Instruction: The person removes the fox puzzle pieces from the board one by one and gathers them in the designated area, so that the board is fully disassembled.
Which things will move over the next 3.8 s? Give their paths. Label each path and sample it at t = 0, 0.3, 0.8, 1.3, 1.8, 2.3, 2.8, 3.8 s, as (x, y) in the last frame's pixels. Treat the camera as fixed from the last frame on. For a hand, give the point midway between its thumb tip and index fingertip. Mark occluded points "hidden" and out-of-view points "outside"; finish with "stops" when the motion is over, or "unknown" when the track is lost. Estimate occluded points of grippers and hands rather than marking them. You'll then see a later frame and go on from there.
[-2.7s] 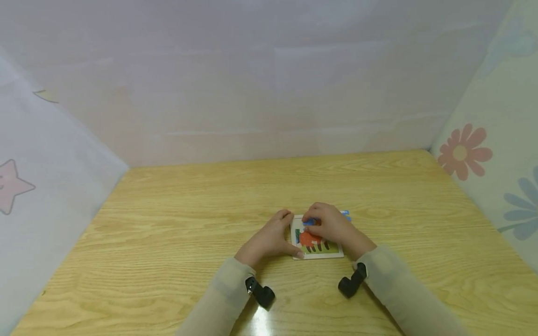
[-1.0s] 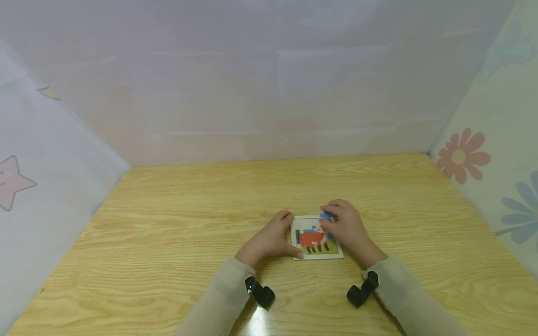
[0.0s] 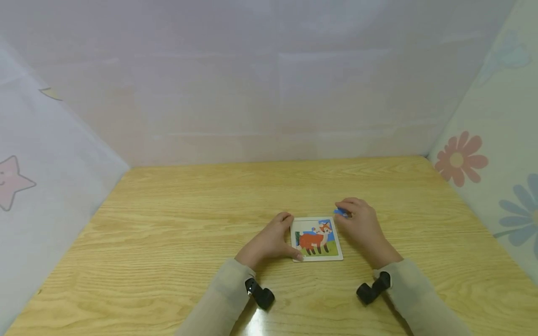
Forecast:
blue sky puzzle piece with fox ear: (341, 213) (344, 214) (349, 217) (354, 215) stops
right hand: (330, 210) (331, 212) (339, 215) (344, 214) (346, 217) (346, 217) (346, 218) (353, 205)

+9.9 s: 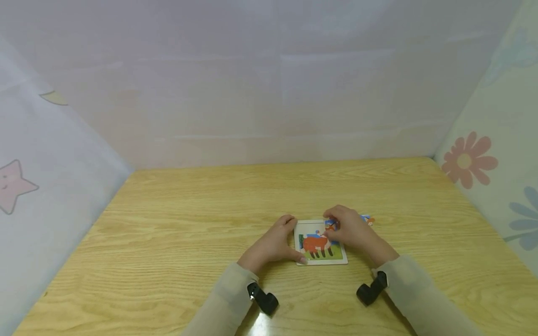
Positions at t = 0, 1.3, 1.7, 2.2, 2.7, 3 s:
puzzle piece with fox head: (331, 225) (345, 223) (350, 222) (357, 219) (368, 219) hidden
right hand: (317, 225) (332, 223) (338, 221) (346, 218) (358, 220) unknown

